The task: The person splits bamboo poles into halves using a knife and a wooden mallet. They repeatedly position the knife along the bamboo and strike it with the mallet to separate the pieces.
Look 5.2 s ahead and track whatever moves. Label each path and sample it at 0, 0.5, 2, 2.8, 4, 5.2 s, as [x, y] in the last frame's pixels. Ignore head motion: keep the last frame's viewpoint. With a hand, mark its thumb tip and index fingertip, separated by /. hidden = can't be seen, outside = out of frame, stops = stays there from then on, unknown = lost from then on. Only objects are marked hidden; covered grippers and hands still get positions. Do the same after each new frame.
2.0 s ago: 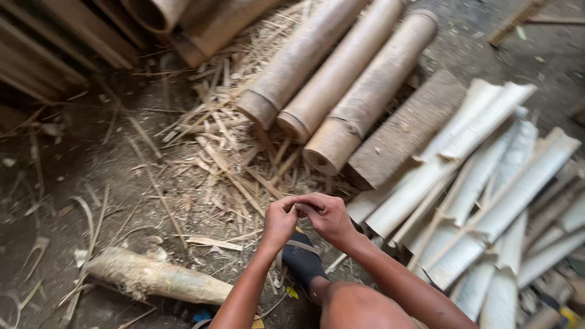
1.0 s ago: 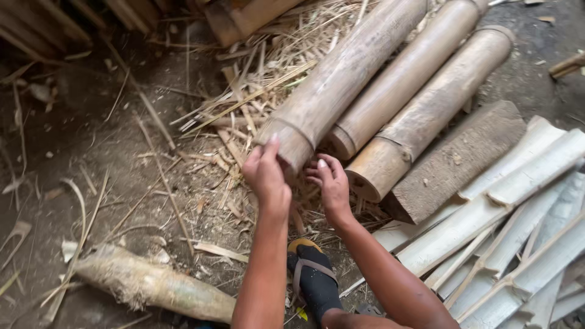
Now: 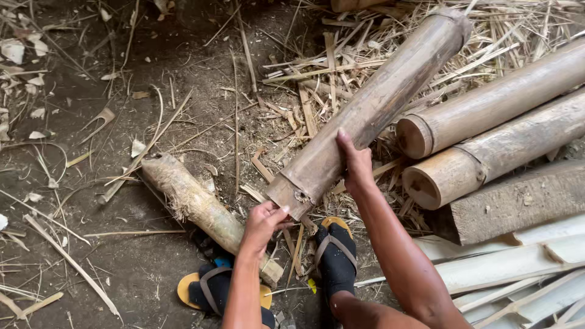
thick bamboo pole section: [375, 111] [288, 119] [82, 166] [86, 139] [101, 133] [98, 164]
long knife with black handle: [181, 227] [181, 227] hidden [338, 167] [296, 44] [304, 68]
left hand: [289, 207]/[289, 210] [240, 152]/[216, 86] [189, 174]/[95, 209] [216, 174]/[107, 187] [227, 194]/[143, 155] [224, 193]/[152, 162]
right hand: [339, 133]/[341, 139] [282, 214]/[303, 145] [219, 269]/[218, 249] [361, 227]/[374, 203] [311, 163]/[322, 159] [315, 173]/[323, 166]

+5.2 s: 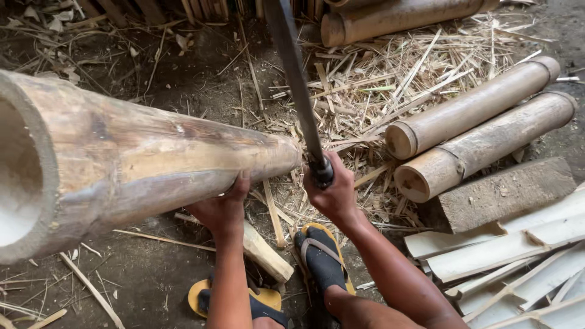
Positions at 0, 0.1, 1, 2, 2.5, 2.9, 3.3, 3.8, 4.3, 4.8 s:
thick bamboo pole section: [146, 164] [145, 159] [155, 141] [159, 154] [157, 164] [150, 171] [141, 177] [136, 207] [141, 211] [151, 202]
long knife with black handle: [297, 91] [302, 105] [298, 94] [298, 112] [299, 125] [296, 138] [309, 153] [292, 161] [284, 166] [259, 162]
left hand: [245, 174]/[188, 160] [250, 174]/[197, 160] [263, 173]/[209, 154] [259, 172]/[204, 154] [259, 174]/[205, 159] [250, 177]/[188, 167] [193, 202]/[131, 167] [173, 219]/[132, 210] [184, 210]/[134, 217] [177, 217]/[125, 223]
right hand: [310, 174]/[316, 168] [304, 176]/[308, 172] [310, 168]/[314, 163] [310, 175]/[313, 165] [308, 183]/[310, 175] [316, 192]/[319, 174] [318, 195]/[321, 188] [311, 198]/[314, 190] [312, 196]/[309, 185] [310, 200]/[306, 186]

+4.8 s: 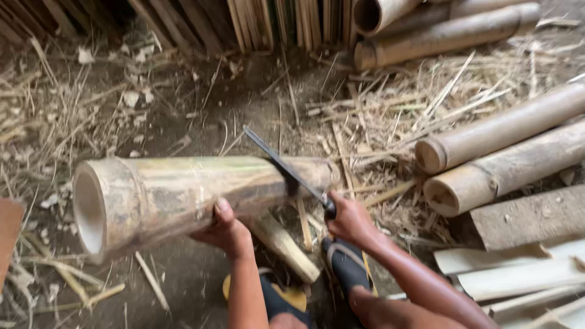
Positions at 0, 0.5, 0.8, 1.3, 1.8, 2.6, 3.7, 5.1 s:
thick bamboo pole section: [201, 194] [185, 203] [188, 205] [185, 200] [189, 203] [242, 122] [195, 189] [174, 174]
long knife with black handle: [291, 172] [276, 179] [274, 178] [274, 183] [318, 175] hidden [335, 175] [334, 168]
left hand: [219, 206]/[180, 210] [187, 202]/[147, 221] [180, 204]/[148, 227] [193, 199]/[153, 225] [189, 196]/[157, 223] [255, 137]/[194, 121] [206, 196]/[190, 192] [177, 187]/[157, 185]
right hand: [336, 209]/[332, 196] [328, 215]/[326, 201] [324, 208]/[320, 199] [317, 224]/[316, 217] [341, 206]/[339, 196] [335, 177]/[340, 181] [346, 205]/[348, 202] [348, 209]/[351, 201]

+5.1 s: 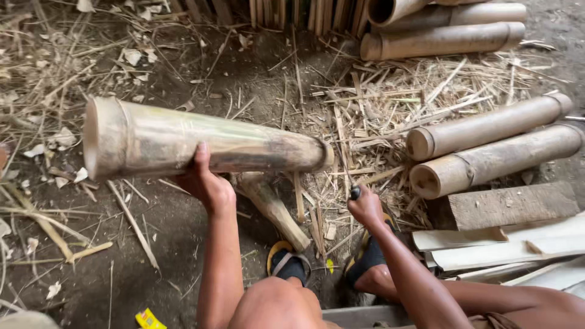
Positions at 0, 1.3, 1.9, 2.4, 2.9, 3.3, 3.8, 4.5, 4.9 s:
thick bamboo pole section: [203, 144] [211, 163] [210, 164] [209, 163] [212, 161] [212, 165] [204, 137] [200, 143] [203, 158]
long knife with black handle: [346, 164] [303, 164] [286, 165] [338, 160] [332, 159] [345, 165] [340, 174] [290, 159] [293, 169]
left hand: [207, 156]/[183, 153] [215, 177]/[184, 173] [213, 172]/[173, 179] [209, 173]/[173, 182] [214, 162]/[173, 185] [209, 163]/[174, 183] [237, 172]/[190, 143] [225, 160]/[182, 158] [224, 163]/[175, 173]
right hand: [354, 206]/[358, 199] [333, 199]/[332, 184] [323, 203]/[322, 198] [346, 199]/[349, 194] [337, 191]/[334, 191] [344, 201]/[345, 194] [347, 210]/[350, 200] [325, 205]/[324, 199] [318, 211]/[318, 206]

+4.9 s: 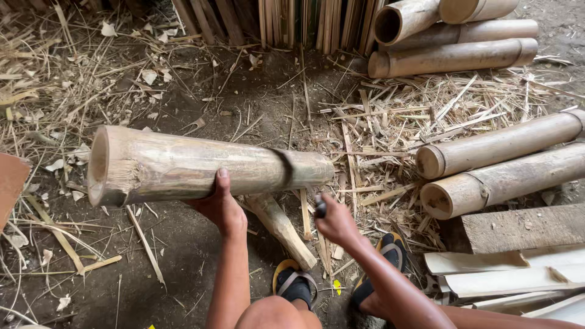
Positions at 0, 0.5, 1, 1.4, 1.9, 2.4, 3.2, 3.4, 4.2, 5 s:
thick bamboo pole section: [203, 167] [198, 171] [196, 171] [198, 174] [199, 173] [204, 155] [199, 157] [204, 158] [201, 162] [202, 150]
long knife with black handle: [294, 175] [293, 173] [276, 174] [288, 175] [312, 172] [318, 176] [322, 175] [300, 174] [299, 179] [271, 166]
left hand: [224, 172]/[176, 183] [213, 170]/[169, 187] [210, 170]/[173, 189] [211, 168]/[175, 189] [211, 166]/[174, 187] [229, 174]/[190, 165] [230, 176]/[189, 169] [232, 178]/[188, 169] [231, 171]/[178, 179] [228, 180]/[195, 151]
right hand: [321, 218]/[321, 213] [322, 219]/[323, 213] [317, 216]/[317, 213] [319, 217]/[321, 210] [320, 211]/[324, 205] [336, 217]/[336, 206] [338, 209]/[336, 198] [334, 218]/[331, 209] [329, 222]/[330, 215] [321, 215]/[320, 210]

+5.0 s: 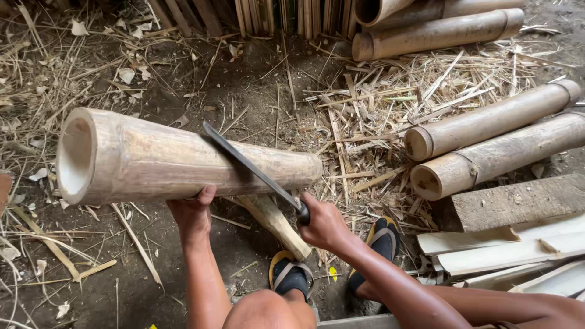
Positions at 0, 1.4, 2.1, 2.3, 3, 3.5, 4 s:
thick bamboo pole section: [183, 163] [179, 166] [177, 171] [183, 160] [177, 174] [174, 178] [173, 173]
long knife with black handle: [258, 172] [276, 174] [325, 183] [332, 188] [290, 183] [297, 185] [291, 182]
left hand: [211, 190]/[177, 165] [204, 187]/[164, 173] [200, 182]/[151, 175] [211, 198]/[179, 160] [200, 194]/[160, 172] [200, 194]/[167, 173] [198, 185]/[155, 176]
right hand: [311, 216]/[311, 210] [313, 216]/[314, 209] [340, 219]/[340, 212] [342, 223]/[346, 215] [316, 220]/[316, 212] [324, 219]/[323, 205] [321, 221]/[319, 208]

